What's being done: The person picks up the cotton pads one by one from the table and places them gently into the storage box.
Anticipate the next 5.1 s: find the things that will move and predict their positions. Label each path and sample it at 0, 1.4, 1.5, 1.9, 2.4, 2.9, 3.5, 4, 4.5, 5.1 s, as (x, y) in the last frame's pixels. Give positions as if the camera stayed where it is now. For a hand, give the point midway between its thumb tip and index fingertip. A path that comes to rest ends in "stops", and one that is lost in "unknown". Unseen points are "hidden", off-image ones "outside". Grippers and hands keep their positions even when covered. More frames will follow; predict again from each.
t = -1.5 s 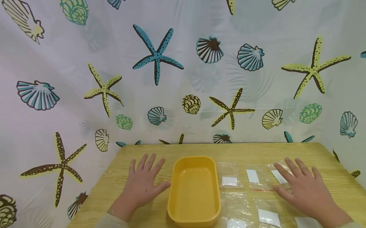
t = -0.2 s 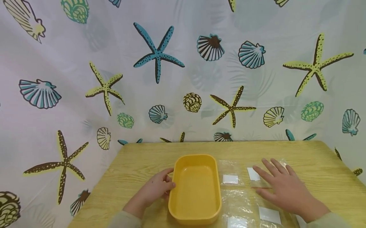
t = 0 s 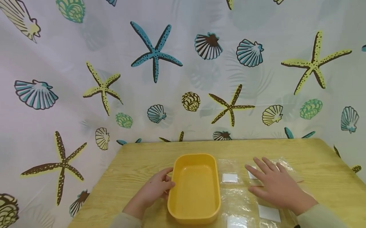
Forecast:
small clear zip bag with white cotton pad: (230, 176) (230, 176) (230, 176) (230, 176) (230, 176) (229, 174) (229, 171) (228, 166) (226, 160) (219, 161)
right hand: (230, 170) (212, 166) (212, 167) (213, 169) (214, 168) (214, 166) (215, 164) (214, 161) (213, 155) (207, 157)

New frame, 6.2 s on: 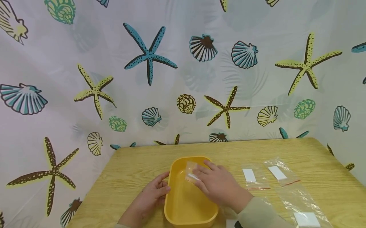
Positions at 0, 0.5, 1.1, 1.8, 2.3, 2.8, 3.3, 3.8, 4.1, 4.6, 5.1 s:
small clear zip bag with white cotton pad: (193, 175) (191, 190) (194, 195) stops
right hand: (183, 170) (181, 172) (181, 173) (184, 172) (188, 170) (195, 169) (206, 166) (218, 165) (226, 164) (234, 166) (234, 167)

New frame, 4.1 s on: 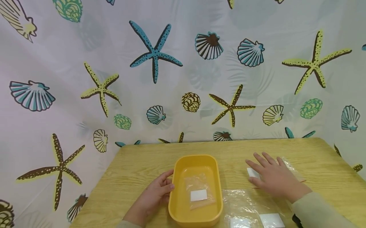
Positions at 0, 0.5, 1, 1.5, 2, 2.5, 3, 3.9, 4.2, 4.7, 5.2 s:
small clear zip bag with white cotton pad: (253, 173) (253, 173) (253, 173) (253, 173) hidden hidden hidden (256, 173) (256, 171) (256, 168) (255, 164)
right hand: (231, 163) (239, 165) (238, 166) (237, 167) unknown

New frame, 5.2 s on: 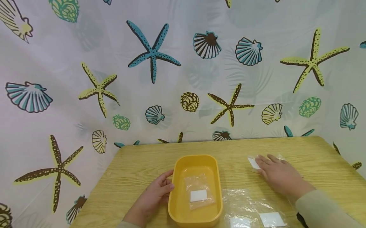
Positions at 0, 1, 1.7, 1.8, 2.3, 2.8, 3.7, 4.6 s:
small clear zip bag with white cotton pad: (254, 163) (234, 162) (217, 166) (213, 167) (201, 170) (193, 181) stops
right hand: (239, 160) (221, 160) (204, 164) (202, 164) (192, 166) (186, 171) (194, 169) (211, 159)

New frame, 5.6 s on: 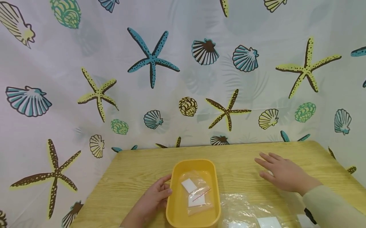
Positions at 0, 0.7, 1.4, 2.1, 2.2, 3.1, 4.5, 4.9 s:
small clear zip bag with white cotton pad: (279, 175) (279, 175) (278, 171) (280, 173) (280, 173) (281, 171) (275, 164) (262, 162)
right hand: (240, 161) (250, 165) (256, 165) (258, 168) (258, 168) (259, 165) (255, 160) (244, 159)

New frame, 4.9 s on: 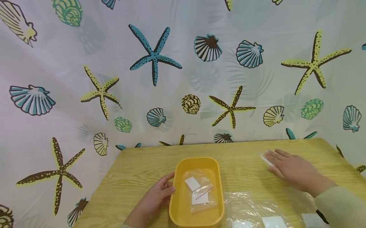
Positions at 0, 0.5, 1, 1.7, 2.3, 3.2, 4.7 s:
small clear zip bag with white cotton pad: (267, 160) (247, 163) (227, 167) (201, 174) (197, 190) stops
right hand: (248, 157) (228, 159) (211, 163) (189, 169) (187, 171) (201, 170) (261, 179)

